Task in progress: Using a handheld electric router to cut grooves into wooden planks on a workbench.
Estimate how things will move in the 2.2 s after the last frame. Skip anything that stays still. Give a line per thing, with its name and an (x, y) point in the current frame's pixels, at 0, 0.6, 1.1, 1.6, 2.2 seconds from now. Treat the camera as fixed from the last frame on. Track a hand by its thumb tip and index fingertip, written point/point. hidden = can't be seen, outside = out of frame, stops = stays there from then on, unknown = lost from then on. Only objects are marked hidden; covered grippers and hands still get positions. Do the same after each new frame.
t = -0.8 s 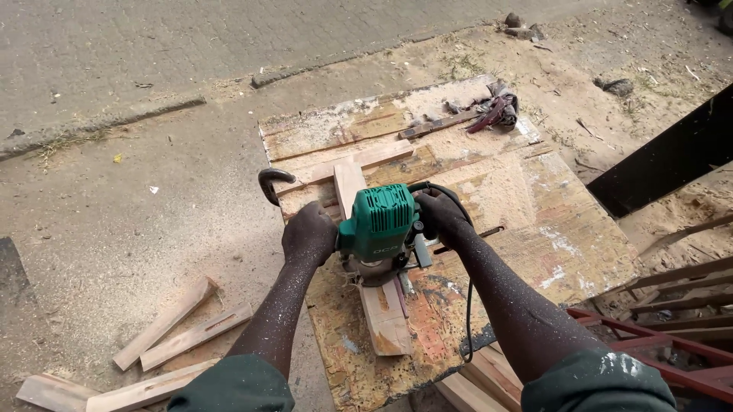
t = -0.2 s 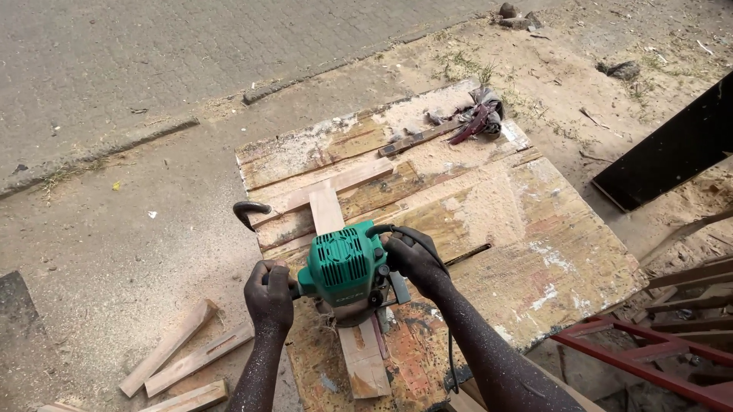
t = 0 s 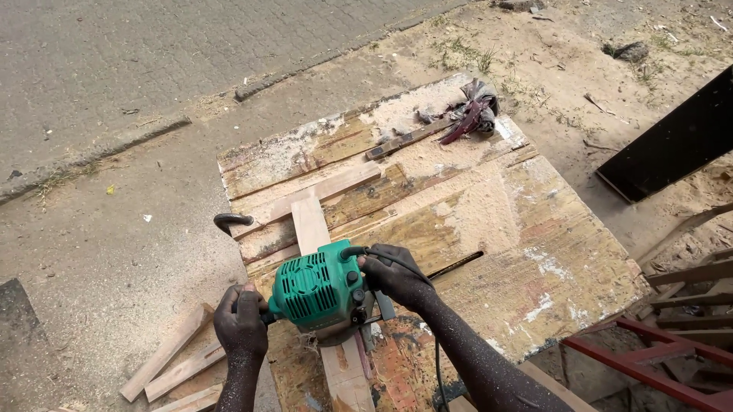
green electric router: (322, 293) (460, 257) (553, 215) (525, 234) (533, 232)
left hand: (249, 289)/(261, 302) (388, 256)/(388, 270) (339, 342)/(334, 334) (317, 364)/(306, 355) outside
right hand: (356, 258)/(351, 259) (497, 226)/(497, 218) (533, 195)/(552, 195) (481, 249)/(499, 245) (482, 266)/(502, 234)

